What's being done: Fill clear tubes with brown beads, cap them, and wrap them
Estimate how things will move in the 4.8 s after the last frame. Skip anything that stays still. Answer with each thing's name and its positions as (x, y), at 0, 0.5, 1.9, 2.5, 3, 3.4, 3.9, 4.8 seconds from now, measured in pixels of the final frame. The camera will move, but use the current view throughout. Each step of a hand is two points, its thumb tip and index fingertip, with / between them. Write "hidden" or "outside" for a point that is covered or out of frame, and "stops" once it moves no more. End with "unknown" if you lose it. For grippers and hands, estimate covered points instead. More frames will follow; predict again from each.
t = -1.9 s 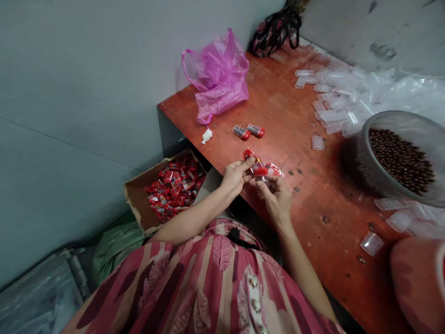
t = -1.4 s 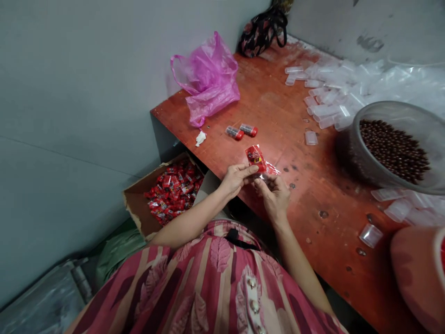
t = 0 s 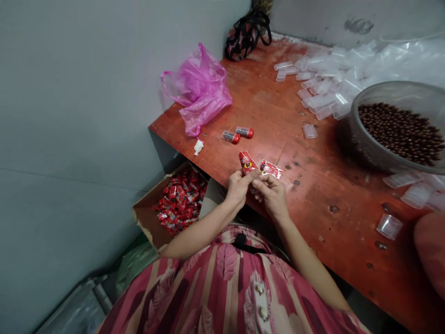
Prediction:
left hand: (259, 169)/(256, 175) (259, 173)/(256, 176) (243, 170)/(251, 181) (243, 175)/(246, 174) (241, 174)/(243, 176) (241, 175)/(243, 177) (243, 174)/(247, 178) (245, 171)/(248, 179)

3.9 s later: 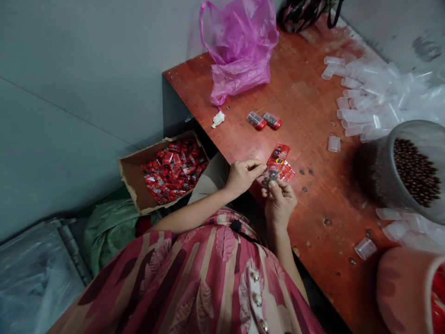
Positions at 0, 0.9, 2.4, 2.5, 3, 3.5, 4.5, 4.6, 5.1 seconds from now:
red-capped tube of beads: (273, 172) (267, 174) (272, 175) (271, 176) (267, 176) (259, 176) (260, 174) stops
red printed wrapper sleeve: (277, 160) (270, 159) (271, 160) (269, 159) (266, 162) (258, 163) stops
left hand: (266, 166)/(267, 171) (271, 163)/(267, 172) (271, 166)/(264, 155) (271, 170)/(268, 160) (263, 169)/(264, 169) (255, 170)/(256, 171) (256, 169)/(256, 169) (256, 168)/(256, 169) (258, 176)/(257, 179)
right hand: (270, 181)/(274, 182) (267, 182)/(271, 181) (271, 184)/(267, 178) (270, 185)/(271, 176) (266, 184)/(269, 174) (259, 184)/(263, 174) (260, 182)/(263, 173) (261, 182)/(264, 173) (261, 177)/(265, 171)

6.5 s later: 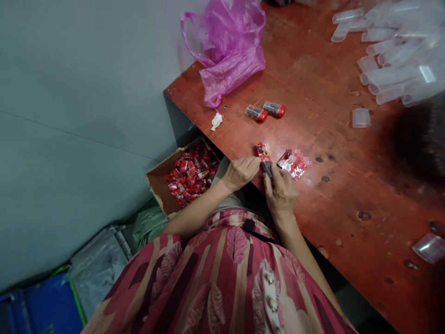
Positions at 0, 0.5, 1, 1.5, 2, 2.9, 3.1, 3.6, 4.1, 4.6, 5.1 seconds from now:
red-capped tube of beads: (266, 166) (268, 165) (268, 164) (268, 164) (267, 165) (276, 165) (275, 165) (268, 167) (201, 160) hidden hidden
red printed wrapper sleeve: (263, 154) (263, 153) (266, 153) (265, 151) (265, 152) (267, 149) (272, 153) (264, 158) (202, 157) hidden hidden
left hand: (258, 164)/(259, 163) (259, 161)/(258, 160) (260, 160)/(261, 161) (262, 161)/(262, 161) (261, 160)/(261, 161) (277, 156)/(273, 165) (277, 165)/(277, 173) (272, 171)/(270, 177) (218, 165)/(232, 161) (290, 162)/(292, 153) (286, 158)/(286, 149)
right hand: (267, 176)/(270, 163) (269, 174)/(272, 163) (268, 175)/(272, 162) (268, 175)/(271, 162) (267, 175)/(271, 163) (273, 175)/(280, 168) (276, 174)/(280, 173) (275, 176)/(278, 174) (290, 170)/(286, 172) (316, 177)/(312, 179) (295, 153)/(305, 142)

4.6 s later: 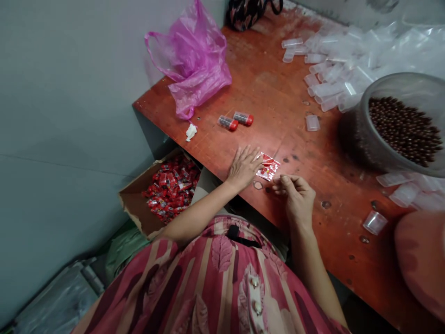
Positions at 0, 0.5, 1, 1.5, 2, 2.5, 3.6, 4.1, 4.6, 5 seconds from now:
red-capped tube of beads: (228, 123) (228, 123) (228, 123) (228, 123) (228, 123) (227, 128) (250, 171) (257, 174) (256, 172) (256, 169)
red printed wrapper sleeve: hidden (260, 161) (238, 160) (237, 160) (218, 157) (201, 156) (232, 157) (238, 157) (246, 157) (249, 155)
left hand: (262, 166)/(264, 157) (256, 163)/(256, 154) (231, 153)/(239, 159) (239, 156)/(238, 165) (217, 152)/(222, 162) (201, 150)/(203, 158) (233, 154)/(234, 158) (240, 154)/(240, 159) (247, 157)/(249, 165) (258, 162)/(253, 165)
right hand: (283, 177)/(281, 180) (262, 158)/(271, 147) (241, 153)/(248, 144) (236, 155)/(242, 147) (249, 127)/(238, 118) (227, 133)/(228, 127) (246, 181)/(251, 176) (253, 186)/(258, 180) (252, 183)/(256, 180) (253, 180)/(257, 178)

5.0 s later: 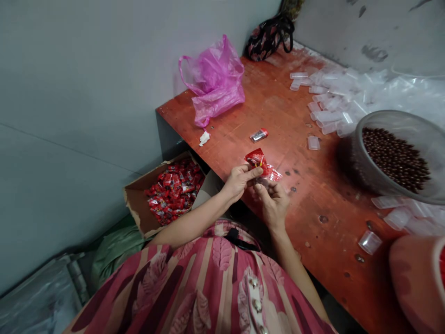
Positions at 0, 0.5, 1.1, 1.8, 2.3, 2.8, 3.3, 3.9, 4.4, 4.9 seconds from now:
red-capped tube of beads: (261, 176) (260, 174) (243, 184) hidden hidden hidden hidden hidden hidden hidden
red-capped tube of beads: (259, 135) (259, 135) (259, 135) (259, 135) (259, 135) (259, 135) (257, 134) (251, 174) (256, 174) (258, 175)
red printed wrapper sleeve: (257, 162) (258, 162) (240, 177) hidden hidden hidden hidden hidden hidden hidden
red printed wrapper sleeve: hidden hidden hidden hidden (265, 168) (237, 167) (225, 162) (231, 159) (244, 159) (250, 159)
stack of red wrapper sleeves: (273, 174) (273, 174) (273, 174) (270, 176) (269, 176) (263, 177) (269, 174) stops
left hand: (264, 168)/(259, 172) (263, 169)/(261, 173) (245, 185)/(245, 185) (266, 173)/(271, 171) (265, 171)/(263, 165) (239, 164)/(236, 173) (227, 158)/(224, 167) (233, 154)/(232, 161) (250, 164)/(251, 167) (256, 166)/(255, 171)
right hand: (258, 184)/(261, 184) (263, 185)/(265, 178) (244, 193)/(253, 185) (279, 181)/(279, 185) (269, 167)/(275, 160) (255, 172)/(263, 167) (245, 133)/(252, 134) (242, 180)/(249, 172) (251, 180)/(263, 170) unknown

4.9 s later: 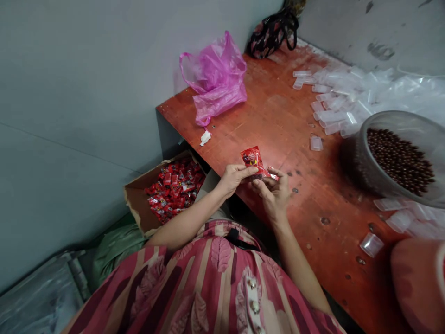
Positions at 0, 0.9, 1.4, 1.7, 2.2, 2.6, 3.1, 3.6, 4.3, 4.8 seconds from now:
red-capped tube of beads: (259, 175) (252, 171) (252, 173) (250, 175) (251, 181) (250, 180) (246, 179) (246, 184) (189, 179) hidden
red printed wrapper sleeve: (252, 161) (247, 159) (245, 160) (245, 161) (245, 166) (245, 167) (240, 166) (244, 173) (186, 176) hidden
left hand: (258, 168)/(257, 172) (256, 165)/(253, 170) (248, 167)/(252, 171) (251, 168)/(251, 174) (251, 172)/(252, 176) (255, 174)/(254, 177) (249, 169)/(249, 173) (253, 178)/(255, 181) (194, 184)/(203, 184) (194, 189)/(193, 180)

